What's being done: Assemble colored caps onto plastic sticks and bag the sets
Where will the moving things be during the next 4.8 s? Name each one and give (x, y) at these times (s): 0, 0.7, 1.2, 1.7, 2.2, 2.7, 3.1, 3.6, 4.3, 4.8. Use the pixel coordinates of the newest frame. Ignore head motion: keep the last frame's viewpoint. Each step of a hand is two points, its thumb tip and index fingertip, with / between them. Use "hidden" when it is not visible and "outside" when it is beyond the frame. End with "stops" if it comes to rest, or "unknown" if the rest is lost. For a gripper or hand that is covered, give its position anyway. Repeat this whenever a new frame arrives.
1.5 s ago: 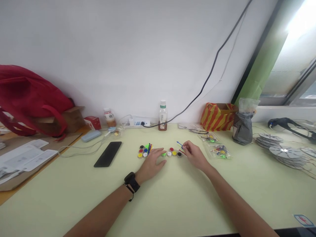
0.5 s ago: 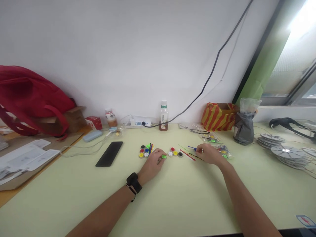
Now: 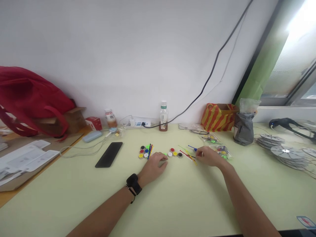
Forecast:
black cap: (180, 155) (180, 155) (172, 163) (171, 166) (168, 161) (169, 160) (169, 161) (171, 159) stops
black stick: (193, 157) (189, 148) (183, 151) (177, 153) (172, 161) (172, 160) (167, 163) (170, 163) (170, 157) (171, 159)
left hand: (166, 163)/(168, 161) (168, 165)/(173, 160) (173, 170)/(175, 161) (173, 170)/(175, 166) (173, 166)/(174, 161) (173, 164)/(174, 160) (172, 164)/(173, 163) (170, 161)/(172, 158) (169, 158)/(170, 155) (172, 163)/(169, 157)
right hand: (200, 158)/(199, 160) (191, 150)/(189, 152) (176, 165)/(176, 166) (178, 155)/(177, 159) (171, 163)/(172, 159) (173, 162)/(174, 162) (174, 162)/(174, 162) (175, 156)/(173, 154) (172, 158)/(176, 162) (170, 161)/(173, 162)

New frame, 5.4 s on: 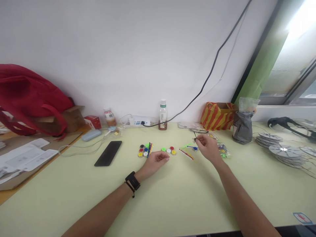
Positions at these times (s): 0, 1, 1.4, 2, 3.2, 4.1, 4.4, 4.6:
black cap: (198, 140) hidden hidden (198, 154) stops
black stick: (197, 138) hidden hidden (199, 155) stops
yellow cap: (173, 152) (173, 152) (174, 153) (166, 157) (169, 161) (168, 156) stops
yellow stick: (188, 153) (187, 152) (183, 148) (174, 151) (173, 159) (170, 155) (169, 160) (171, 162)
left hand: (170, 159)/(169, 160) (170, 162)/(172, 162) (178, 174)/(180, 156) (171, 162)/(169, 157) (173, 165)/(171, 163) (168, 156)/(167, 154) (169, 158)/(168, 156) (169, 160)/(167, 157)
right hand: (196, 141)/(197, 142) (195, 156)/(193, 158) (185, 155)/(184, 152) (176, 154)/(173, 151) (172, 160)/(173, 157) (173, 153)/(181, 166) (171, 157)/(171, 160) (170, 158)/(171, 160)

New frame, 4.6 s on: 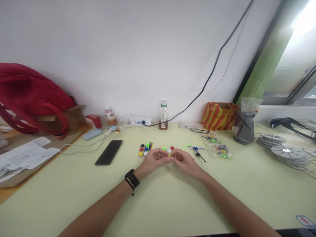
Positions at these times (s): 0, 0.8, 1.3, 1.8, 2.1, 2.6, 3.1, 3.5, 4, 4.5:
black stick: (199, 155) (199, 155) hidden hidden hidden (193, 147) (197, 146) stops
yellow cap: (170, 156) (178, 157) (180, 159) (197, 156) (197, 154) hidden hidden hidden hidden (196, 151)
yellow stick: (171, 162) (175, 157) (178, 158) (190, 154) (196, 153) hidden hidden hidden hidden (197, 153)
white cap: (169, 151) (169, 151) (169, 151) (169, 151) (169, 151) (169, 159) (168, 160) (166, 159) (167, 157) (168, 156)
white stick: hidden hidden hidden hidden hidden (183, 154) (181, 153) (180, 153) (178, 145) (170, 156)
left hand: (169, 160)/(168, 157) (167, 153)/(166, 151) (168, 155)/(168, 154) (167, 156)/(168, 155) (171, 165)/(175, 152) (170, 162)/(173, 159) (171, 163)/(171, 160) (171, 162)/(169, 159) (171, 162)/(169, 157) (172, 162)/(171, 155)
right hand: (170, 158)/(171, 160) (182, 160)/(183, 164) (184, 162)/(185, 162) (201, 164)/(200, 164) (203, 155)/(201, 158) (196, 150)/(194, 151) (185, 156)/(184, 157) (180, 153)/(179, 155) (179, 147)/(180, 147) (173, 155)/(170, 156)

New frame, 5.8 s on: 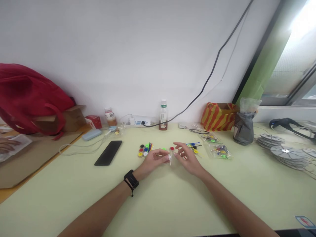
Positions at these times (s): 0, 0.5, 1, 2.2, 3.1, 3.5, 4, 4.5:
white cap: (170, 157) (169, 155) (169, 155) (192, 156) hidden hidden hidden hidden
white stick: (171, 159) (170, 156) (170, 158) (190, 155) hidden hidden hidden hidden
red cap: (172, 148) (172, 148) (172, 148) (172, 148) (172, 148) (172, 148) (172, 153) (168, 161)
red stick: (184, 156) (184, 156) (184, 156) (184, 156) (179, 152) (178, 151) (177, 154) (176, 150)
left hand: (169, 158)/(170, 155) (169, 157)/(169, 154) (168, 156)/(169, 153) (171, 159)/(171, 160) (171, 159)/(170, 160) (171, 159)/(170, 160) (170, 160)/(170, 157) (173, 165)/(171, 161)
right hand: (175, 153)/(173, 145) (174, 153)/(171, 150) (176, 153)/(172, 159) (193, 154)/(195, 158) (183, 155)/(182, 158) (181, 153)/(176, 153) (181, 156)/(177, 156) (180, 153)/(178, 157)

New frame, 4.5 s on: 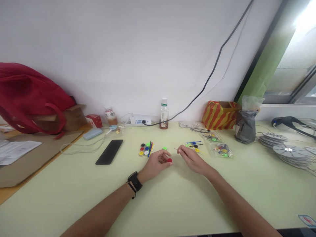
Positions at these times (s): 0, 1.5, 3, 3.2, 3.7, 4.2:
red cap: (169, 160) (168, 153) (170, 154) (170, 154) (178, 148) (177, 157)
red stick: (177, 149) (172, 153) (170, 154) (170, 154) (178, 147) (175, 156)
left hand: (174, 164)/(172, 160) (170, 158)/(171, 153) (170, 156)/(169, 152) (170, 157)/(170, 154) (167, 151)/(167, 150) (167, 160)/(169, 150)
right hand: (181, 152)/(179, 156) (175, 153)/(174, 154) (176, 154)/(173, 149) (172, 158)/(169, 156) (180, 150)/(178, 151) (178, 158)/(178, 163)

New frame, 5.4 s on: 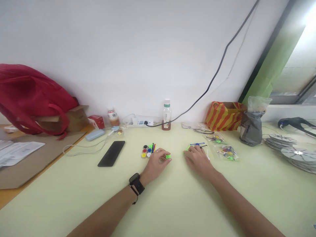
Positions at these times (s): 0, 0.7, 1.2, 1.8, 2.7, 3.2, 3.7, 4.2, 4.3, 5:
green cap: (168, 157) (168, 154) (172, 158) (171, 158) (172, 159) (172, 159) (178, 155) (180, 159) stops
green stick: (187, 152) (176, 166) (176, 159) (175, 159) (175, 159) (169, 159) (178, 155) (178, 158) stops
left hand: (172, 160)/(172, 157) (169, 153)/(170, 152) (174, 159)/(175, 158) (175, 163)/(174, 158) (175, 162)/(175, 159) (175, 163)/(174, 159) (173, 163)/(173, 152) (169, 158)/(169, 149) (169, 158)/(170, 149) (170, 160)/(172, 153)
right hand: (188, 157)/(186, 159) (183, 165)/(181, 169) (177, 159)/(175, 161) (179, 160)/(176, 162) (179, 160)/(176, 161) (179, 163)/(176, 164) (181, 157)/(178, 157) (183, 159)/(181, 163) (182, 159)/(181, 161) (194, 147)/(192, 143)

